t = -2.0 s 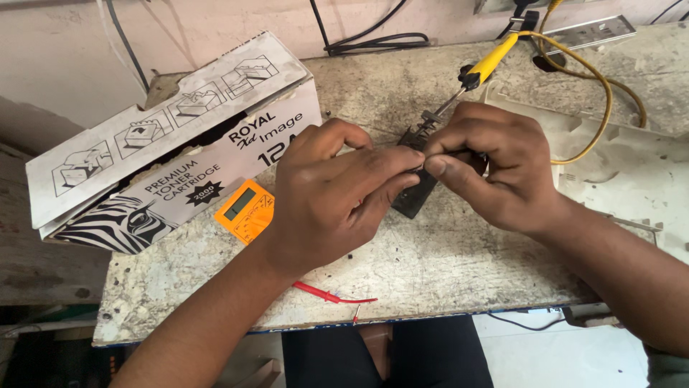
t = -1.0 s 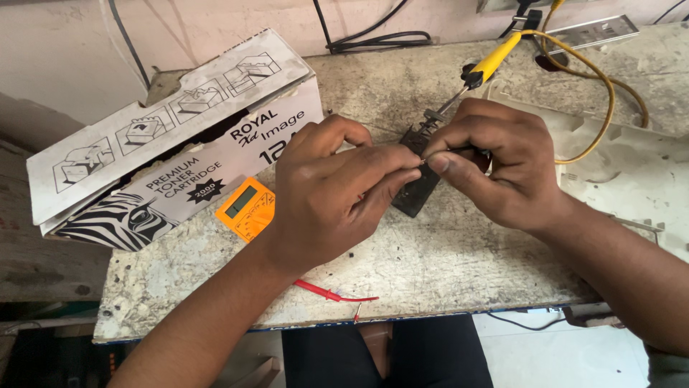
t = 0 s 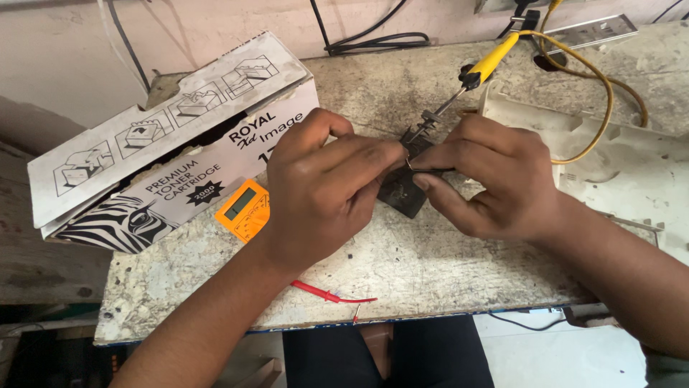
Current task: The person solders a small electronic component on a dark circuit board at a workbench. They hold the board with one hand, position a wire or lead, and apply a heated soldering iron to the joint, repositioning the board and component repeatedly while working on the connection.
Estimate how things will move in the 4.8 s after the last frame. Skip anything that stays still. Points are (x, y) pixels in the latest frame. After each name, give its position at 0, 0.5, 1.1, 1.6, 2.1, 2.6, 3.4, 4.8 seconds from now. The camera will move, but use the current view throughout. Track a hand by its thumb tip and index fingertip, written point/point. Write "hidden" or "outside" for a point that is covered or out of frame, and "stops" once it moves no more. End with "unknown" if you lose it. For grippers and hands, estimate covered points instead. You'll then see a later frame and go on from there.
left hand: (396, 158)/(400, 150) (404, 171)/(406, 161) (390, 159)/(396, 150) (398, 168)/(404, 156) (407, 169)/(406, 156) (409, 171)/(404, 155) (408, 173)/(410, 157) (403, 179)/(406, 140)
right hand: (419, 176)/(426, 162) (419, 163)/(442, 146) (411, 183)/(418, 165) (423, 168)/(432, 156) (424, 164)/(424, 163) (420, 171)/(419, 171) (425, 170)/(425, 173) (420, 173)/(414, 173)

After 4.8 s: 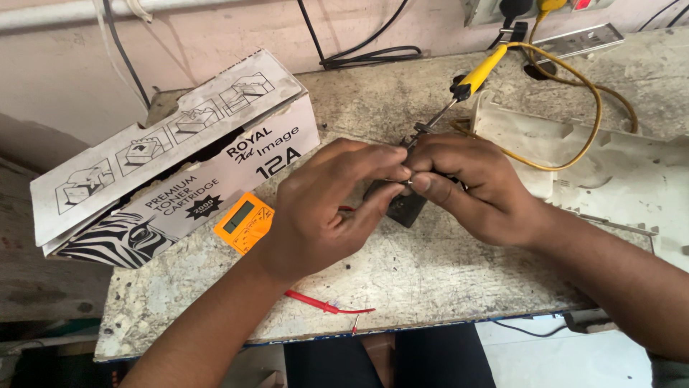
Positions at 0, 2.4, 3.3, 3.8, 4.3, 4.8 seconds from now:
yellow-handled soldering iron: (467, 85) (547, 151) (466, 229) (460, 231) stops
black wire with metal pin tip: (410, 183) (395, 151) (400, 157) stops
left hand: (399, 189)/(400, 151) (383, 129)/(351, 128) (390, 135)/(374, 130) (390, 139)/(377, 132) (389, 139)/(376, 133) (392, 137)/(365, 140)
right hand: (416, 182)/(410, 182) (540, 174)/(523, 160) (487, 237)/(472, 217) (479, 241)/(467, 221) (478, 244)/(462, 226) (474, 242)/(461, 224)

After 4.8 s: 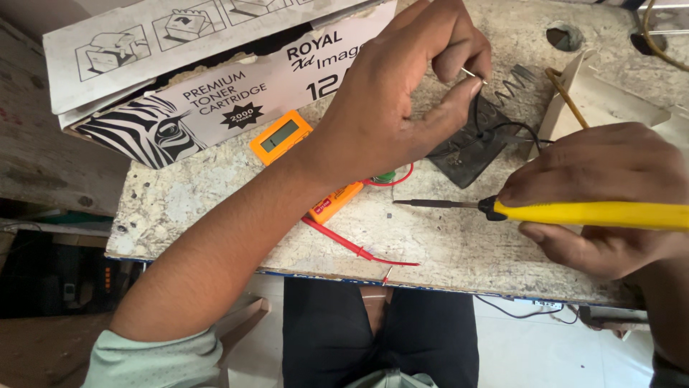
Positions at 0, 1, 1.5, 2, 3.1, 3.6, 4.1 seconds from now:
black wire with metal pin tip: (476, 113) (474, 115) (474, 116) (474, 115) (501, 142) (511, 156) (500, 150)
left hand: (473, 84)/(444, 80) (473, 87)/(454, 80) (470, 89)/(459, 81) (466, 90)/(464, 74) (471, 128)/(457, 115) (484, 146)/(478, 124) (477, 131)/(459, 114)

